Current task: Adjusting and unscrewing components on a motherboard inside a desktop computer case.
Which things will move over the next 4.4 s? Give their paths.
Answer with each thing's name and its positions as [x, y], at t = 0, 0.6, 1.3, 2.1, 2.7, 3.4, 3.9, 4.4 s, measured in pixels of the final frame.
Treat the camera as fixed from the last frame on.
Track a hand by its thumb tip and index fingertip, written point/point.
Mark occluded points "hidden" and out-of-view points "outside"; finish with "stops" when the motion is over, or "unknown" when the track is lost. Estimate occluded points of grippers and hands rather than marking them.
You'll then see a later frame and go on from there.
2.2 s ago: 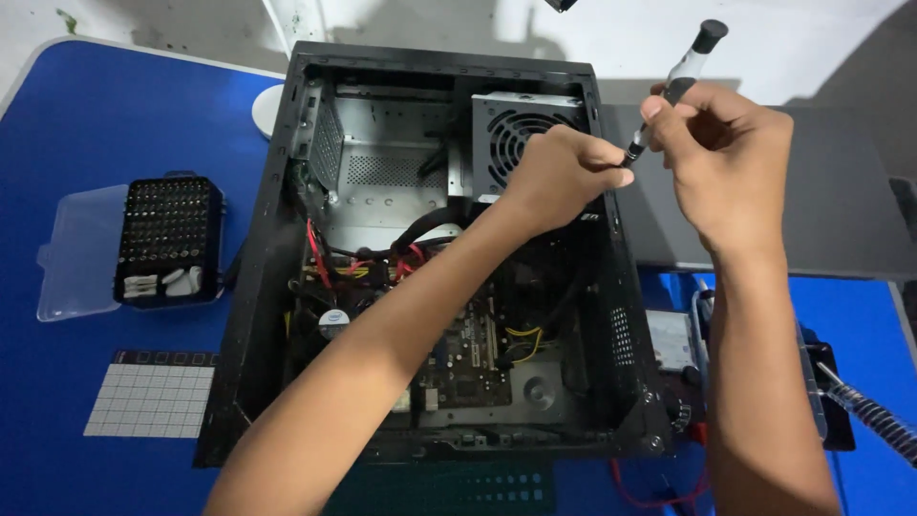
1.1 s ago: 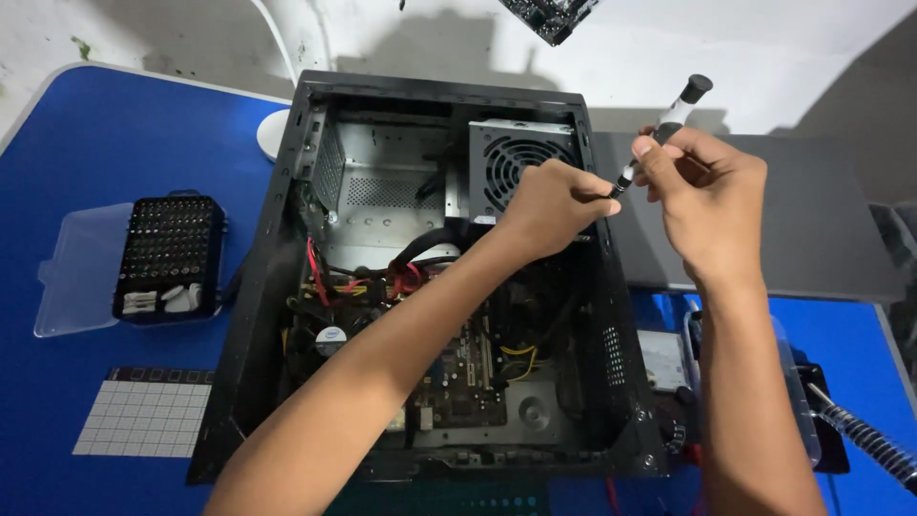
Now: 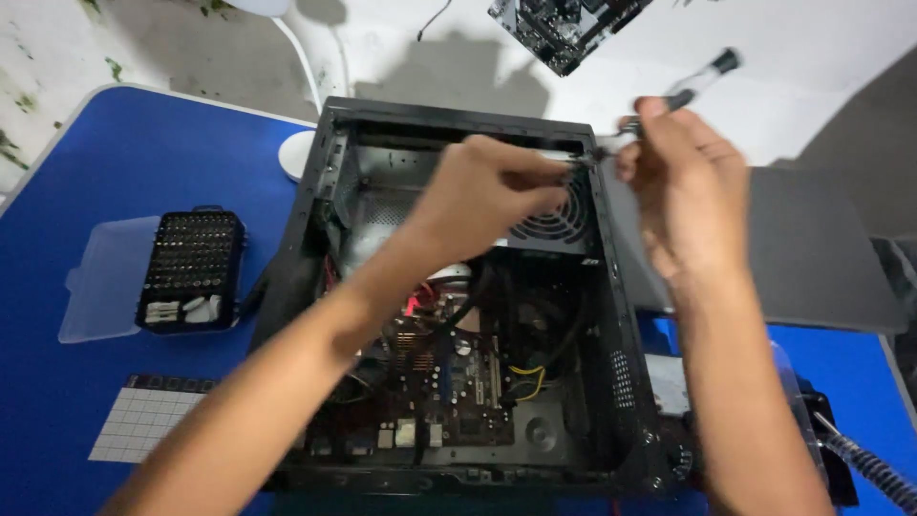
black and white precision screwdriver: [671, 102] [289, 183] [236, 192] [228, 211] [228, 216] stops
small metal screwdriver bit: [576, 165] [178, 209] [154, 262] [135, 303] [153, 301] hidden hidden hidden
left hand: [563, 200]/[572, 178] [165, 222]/[175, 196] [135, 262]/[140, 252] [122, 307]/[122, 296] [142, 310]/[147, 300] [158, 327]/[165, 291] [158, 325]/[164, 298] [178, 316]/[163, 293]
right hand: [642, 108]/[632, 129] [252, 177]/[254, 205] [192, 189]/[203, 196] [182, 212]/[189, 214] [185, 217]/[191, 219] [185, 219]/[192, 222] stops

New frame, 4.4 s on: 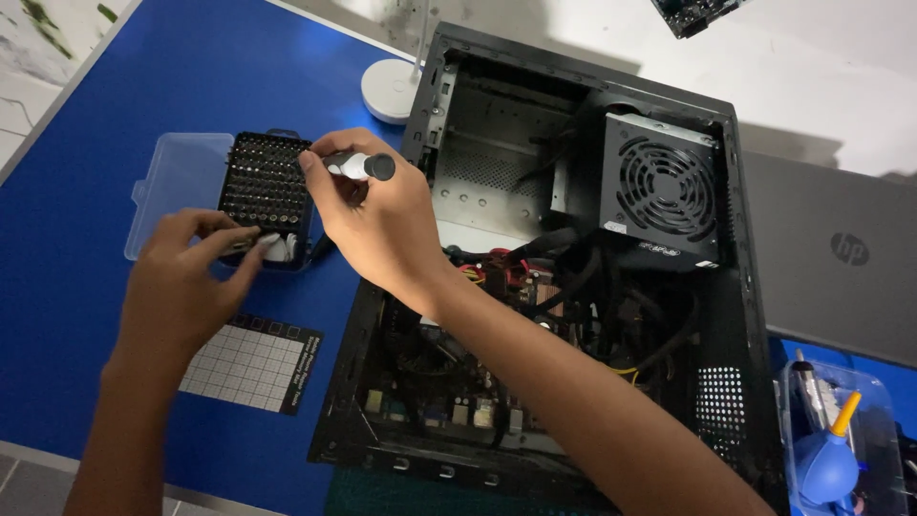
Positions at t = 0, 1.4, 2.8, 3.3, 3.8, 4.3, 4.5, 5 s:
left hand: [258, 257]/[244, 229] [251, 205]/[242, 207] [245, 170]/[238, 166] [217, 172]/[220, 166] [232, 164]/[235, 161] [247, 163]/[247, 167] [256, 163]/[251, 168] [264, 167]/[251, 161]

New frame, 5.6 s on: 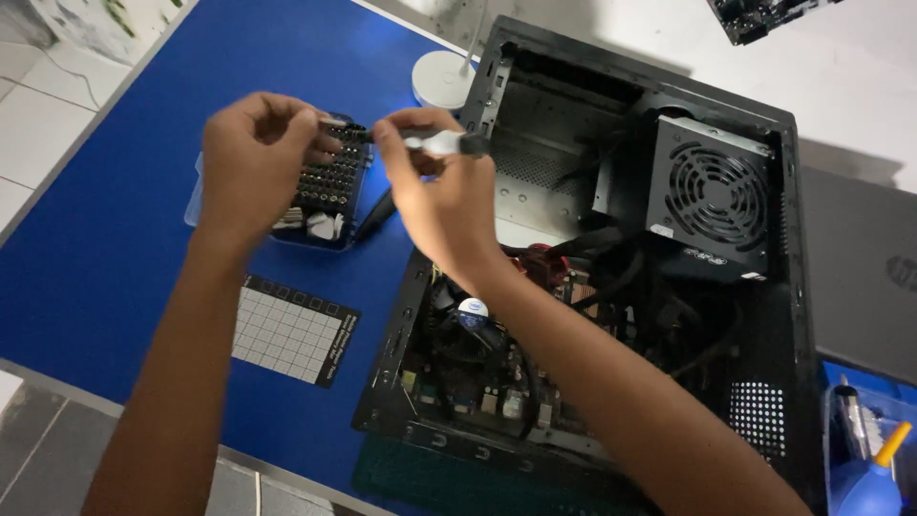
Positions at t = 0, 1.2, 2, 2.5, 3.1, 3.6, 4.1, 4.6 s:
black and white precision screwdriver: [426, 142] [836, 95] [827, 90] [817, 88] [806, 97] [799, 108] [768, 117] [733, 127]
small metal screwdriver bit: [331, 122] [739, 55] [721, 66] [706, 70] [706, 83] hidden hidden hidden
left hand: [310, 113]/[321, 123] [735, 45]/[723, 63] [699, 63]/[692, 65] [689, 64]/[675, 69] [698, 57]/[676, 78] [711, 87]/[717, 83] [631, 124]/[619, 132] [496, 248]/[494, 234]
right hand: [376, 134]/[378, 135] [855, 60]/[819, 75] [850, 49]/[798, 80] [835, 50]/[787, 64] [812, 69]/[779, 68] [773, 83]/[748, 73] [746, 93]/[725, 87] [702, 105]/[686, 105]

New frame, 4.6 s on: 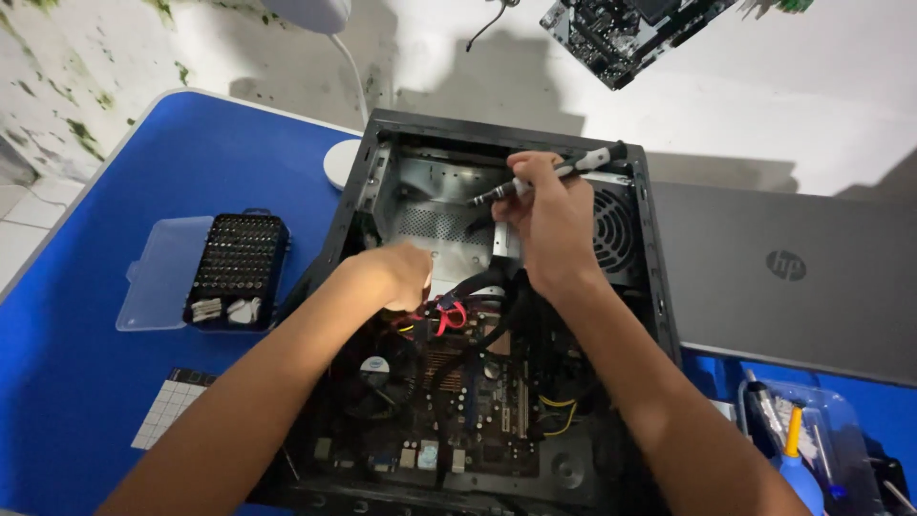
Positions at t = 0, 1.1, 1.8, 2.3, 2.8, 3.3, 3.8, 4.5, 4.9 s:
left hand: [412, 305]/[412, 292] [436, 322]/[422, 303] [423, 293]/[420, 291] [405, 294]/[408, 287] [466, 211]/[468, 207] [460, 199]/[464, 181] [460, 205]/[467, 194] [461, 208]/[466, 201] [475, 203]/[473, 189]
right hand: [517, 163]/[510, 164] [507, 171]/[499, 171] [505, 177]/[497, 175] [505, 172]/[497, 171] [504, 158]/[494, 173] [520, 146]/[507, 164] [518, 149]/[508, 168] [508, 157]/[499, 180] [531, 150]/[516, 173]

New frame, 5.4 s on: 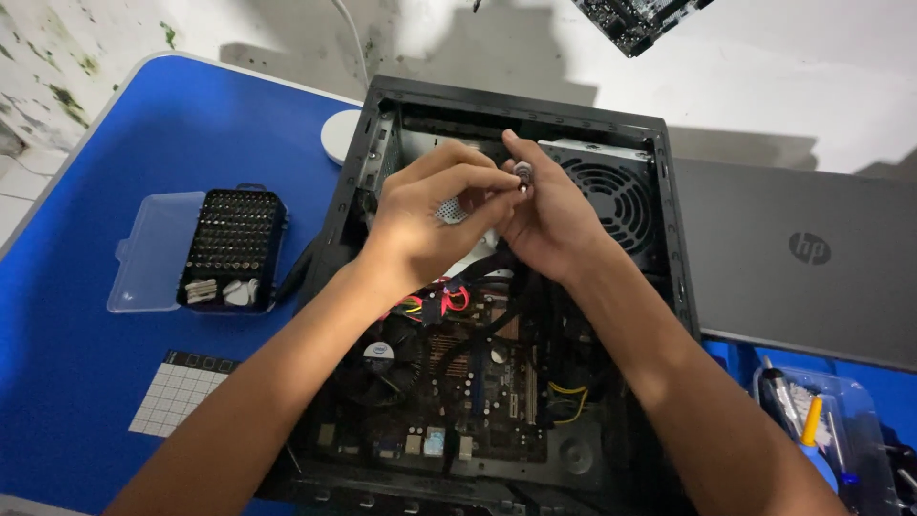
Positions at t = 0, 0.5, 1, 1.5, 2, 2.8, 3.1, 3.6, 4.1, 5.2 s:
black and white precision screwdriver: [524, 172] [526, 166] [570, 137] [486, 205] [572, 202] [632, 194] stops
small metal screwdriver bit: [521, 186] [519, 188] [488, 186] [438, 168] [572, 158] hidden hidden hidden hidden hidden
left hand: [513, 189]/[517, 180] [513, 183]/[517, 181] [484, 191]/[485, 183] [443, 165]/[448, 157] [560, 189]/[557, 187] [650, 163]/[633, 173] [647, 172]/[623, 177] [648, 167]/[628, 167] [655, 171]/[632, 171] [653, 167]/[637, 175]
right hand: [508, 133]/[507, 171] [525, 121]/[517, 161] [554, 107]/[534, 142] [438, 244]/[452, 162] [564, 194]/[574, 186] [610, 201]/[639, 192] [609, 203]/[632, 194] [617, 198]/[636, 191] [624, 203]/[640, 192] [628, 203]/[644, 190]

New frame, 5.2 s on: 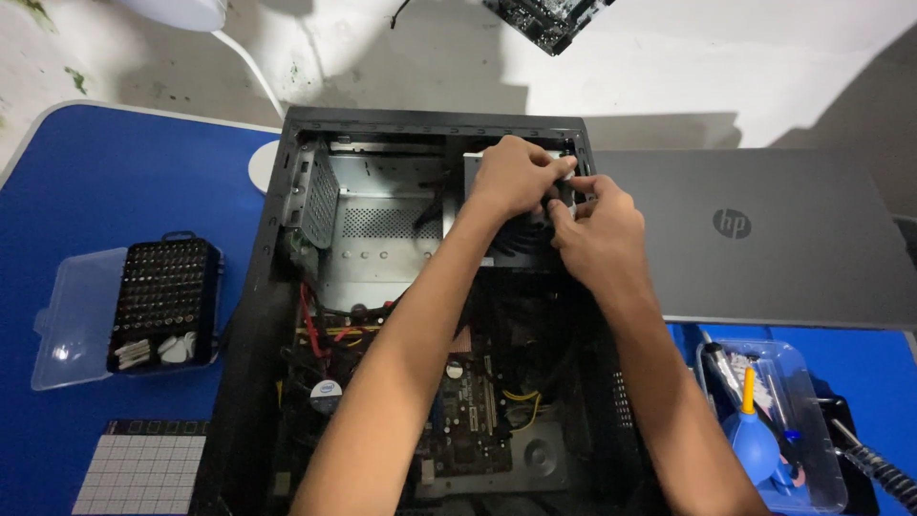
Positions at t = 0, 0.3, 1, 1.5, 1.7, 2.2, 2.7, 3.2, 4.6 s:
left hand: [574, 167]/[563, 175] [574, 165]/[558, 173] [588, 173]/[568, 205] [588, 188]/[558, 209] [588, 182]/[564, 207] [581, 186]/[558, 205] [586, 194]/[561, 207] [589, 186]/[553, 204] [590, 182]/[554, 192]
right hand: [554, 205]/[570, 189] [557, 202]/[569, 185] [572, 228]/[592, 223] [563, 223]/[590, 220] [571, 215]/[588, 225] [566, 218]/[587, 224] [566, 220]/[586, 225] [565, 211]/[588, 220] [568, 206]/[582, 230]

